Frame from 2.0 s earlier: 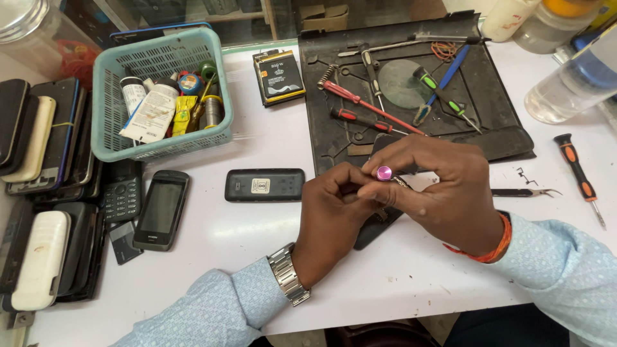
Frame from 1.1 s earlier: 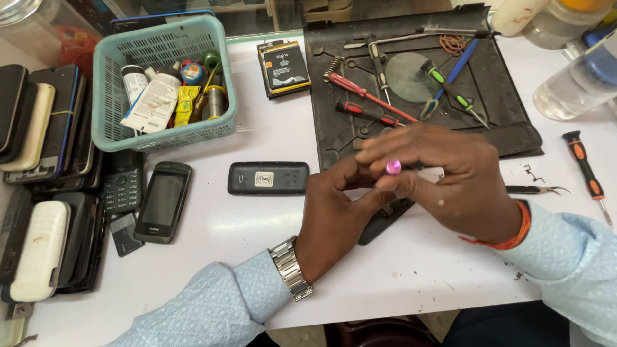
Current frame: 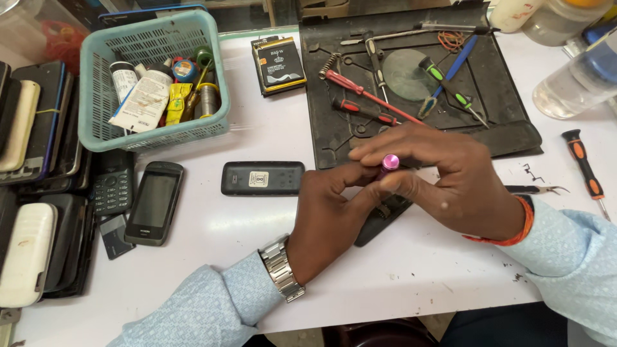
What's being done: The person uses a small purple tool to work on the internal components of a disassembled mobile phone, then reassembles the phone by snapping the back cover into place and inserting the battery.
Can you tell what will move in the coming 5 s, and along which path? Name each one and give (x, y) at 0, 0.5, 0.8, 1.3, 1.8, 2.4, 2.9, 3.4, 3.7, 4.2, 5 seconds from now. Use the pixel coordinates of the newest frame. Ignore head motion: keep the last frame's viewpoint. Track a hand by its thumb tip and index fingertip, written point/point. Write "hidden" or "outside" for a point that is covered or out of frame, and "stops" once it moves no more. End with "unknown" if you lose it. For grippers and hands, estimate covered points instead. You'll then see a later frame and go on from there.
purple precision screwdriver: (389, 165) (399, 152) (401, 160) (393, 152) (393, 160) (394, 165) (404, 166) (389, 161) (383, 167) (391, 154) (398, 164)
left hand: (390, 186)/(390, 168) (389, 180)/(390, 165) (389, 185)/(381, 174) (392, 178)/(391, 165) (396, 184)/(395, 160) (399, 188)/(383, 170) (392, 188)/(383, 176) (385, 185)/(386, 171) (392, 185)/(374, 176) (386, 181)/(384, 162) (398, 187)/(395, 171)
right hand: (381, 182)/(376, 164) (390, 162)/(372, 149) (381, 179)/(381, 157) (388, 166)/(369, 148) (391, 163)/(372, 150) (389, 174)/(383, 160) (378, 186)/(386, 162) (384, 178)/(366, 158) (377, 191)/(390, 165) (388, 162)/(376, 158) (390, 175)/(362, 141)

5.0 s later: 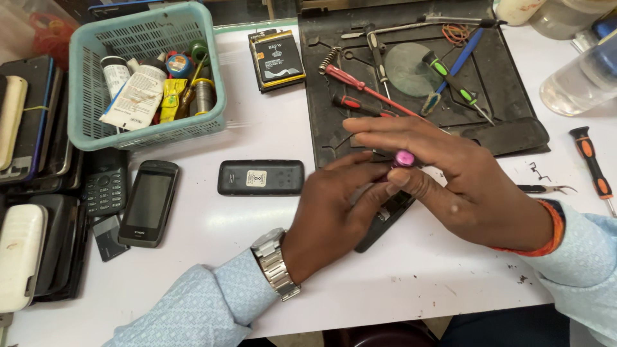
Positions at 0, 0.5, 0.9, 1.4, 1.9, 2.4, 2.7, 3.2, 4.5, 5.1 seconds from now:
purple precision screwdriver: (401, 162) (385, 162) (390, 167) (396, 151) (402, 160) (416, 169) (429, 161) (410, 116) (432, 176) (425, 184)
left hand: (401, 186)/(398, 169) (401, 193)/(390, 169) (394, 189)/(380, 175) (389, 177)/(388, 164) (397, 184)/(398, 162) (378, 167)/(375, 146) (331, 157)/(362, 140) (382, 145)/(356, 140) (391, 268)/(355, 212) (389, 271)/(348, 216)
right hand: (393, 174)/(364, 139) (387, 169)/(382, 154) (383, 180)/(397, 156) (396, 163)/(381, 147) (393, 177)/(381, 158) (422, 164)/(409, 152) (433, 151)/(418, 137) (398, 121)/(397, 95) (428, 174)/(427, 159) (416, 186)/(417, 168)

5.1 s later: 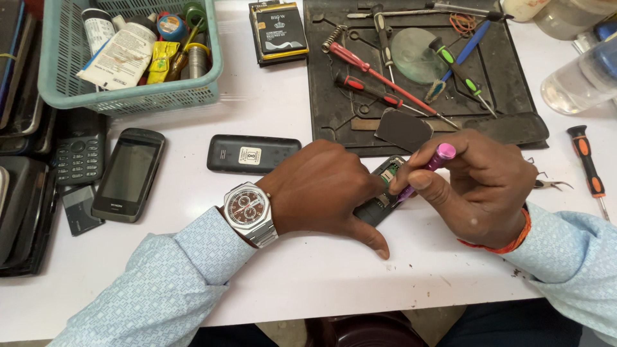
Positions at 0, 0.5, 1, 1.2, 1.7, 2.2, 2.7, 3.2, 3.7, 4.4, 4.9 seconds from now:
purple precision screwdriver: (424, 173) (422, 178) (413, 175) (408, 172) (413, 173) (411, 172) (418, 164) (415, 172) (406, 182) (337, 257) (405, 139)
black phone with exposed circuit board: (383, 194) (381, 194) (378, 196) (381, 198) (381, 196) (382, 193) (383, 195) (380, 193) (379, 195) (360, 206) (378, 197)
left hand: (381, 263)/(341, 205) (378, 263)/(335, 206) (378, 261)/(337, 205) (375, 260)/(337, 206) (376, 259)/(335, 207) (377, 259)/(336, 207) (374, 258)/(333, 207) (376, 259)/(338, 208) (376, 258)/(340, 205) (372, 237)/(347, 203) (379, 253)/(335, 204)
right hand: (414, 175)/(417, 157) (409, 177)/(409, 166) (407, 197)/(374, 158) (426, 174)/(407, 150) (435, 161)/(426, 148) (441, 155)/(423, 151) (430, 146)/(407, 103) (414, 183)/(384, 141) (418, 185)/(401, 166) (372, 243)/(359, 233) (415, 173)/(397, 144)

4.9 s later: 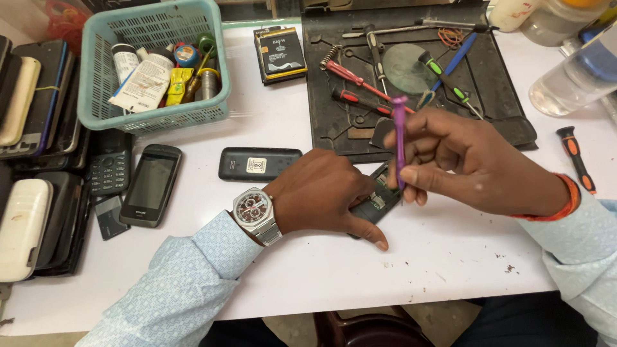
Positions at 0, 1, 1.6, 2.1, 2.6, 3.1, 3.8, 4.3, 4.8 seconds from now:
purple precision screwdriver: (400, 145) (408, 164) (406, 174) (411, 174) (414, 157) (404, 153) (406, 160) (399, 164) (401, 175)
left hand: (381, 253)/(339, 208) (380, 253)/(338, 209) (378, 254)/(338, 209) (378, 256)/(338, 210) (379, 254)/(336, 208) (374, 245)/(331, 199) (379, 249)/(334, 203) (374, 247)/(328, 202) (373, 246)/(334, 202)
right hand: (411, 176)/(394, 150) (392, 189)/(394, 179) (410, 193)/(381, 164) (414, 197)/(381, 150) (421, 175)/(406, 161) (399, 166)/(399, 149) (400, 173)/(403, 156) (394, 178)/(380, 156) (381, 197)/(372, 169)

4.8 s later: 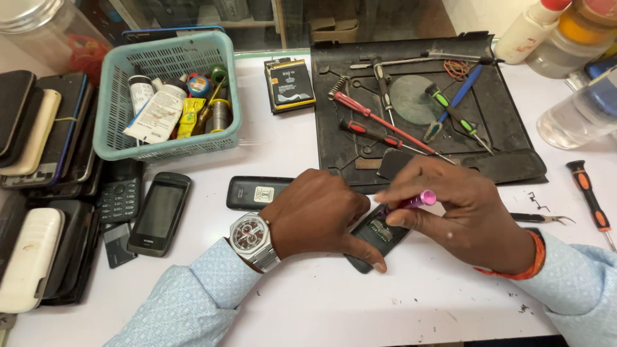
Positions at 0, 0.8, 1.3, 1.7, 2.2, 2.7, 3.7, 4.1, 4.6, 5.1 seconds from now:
purple precision screwdriver: (409, 203) (400, 194) (414, 192) (403, 190) (409, 185) (433, 154) (423, 164) stops
right hand: (388, 225)/(379, 197) (397, 208)/(381, 190) (401, 203)/(400, 195) (412, 194)/(404, 157) (414, 188)/(394, 179) (433, 145)/(424, 145) (420, 163)/(413, 158) (418, 163)/(410, 157) (428, 156)/(424, 102) (418, 162)/(427, 132)

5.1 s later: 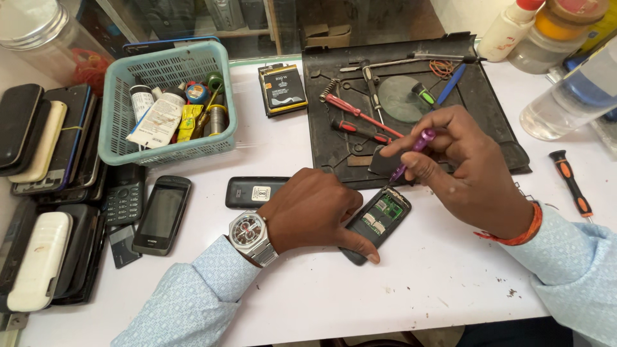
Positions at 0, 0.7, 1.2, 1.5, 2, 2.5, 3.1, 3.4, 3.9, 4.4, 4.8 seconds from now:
purple precision screwdriver: (410, 157) (442, 143) (420, 167) (418, 167) (419, 173) (421, 170) (423, 172) (424, 168) (418, 188) (394, 199) (390, 198)
black phone with exposed circuit board: (375, 225) (375, 225) (374, 224) (374, 224) (374, 224) (373, 224) (374, 225) (373, 224) (370, 224) (360, 220) (355, 205)
left hand: (374, 267)/(330, 226) (373, 265)/(330, 226) (372, 266)/(329, 227) (372, 267)/(329, 228) (372, 266)/(330, 228) (371, 265)/(329, 227) (371, 266)/(328, 226) (371, 267)/(328, 227) (372, 222)/(325, 198) (353, 176)/(306, 175) (353, 171)/(307, 173)
right hand: (408, 158)/(416, 130) (437, 130)/(440, 104) (412, 161)/(414, 141) (408, 164)/(409, 143) (411, 178)/(402, 152) (428, 171)/(415, 150) (438, 164)/(421, 157) (442, 160)/(411, 140) (398, 230)/(378, 190) (381, 233)/(359, 193) (365, 223)/(373, 185)

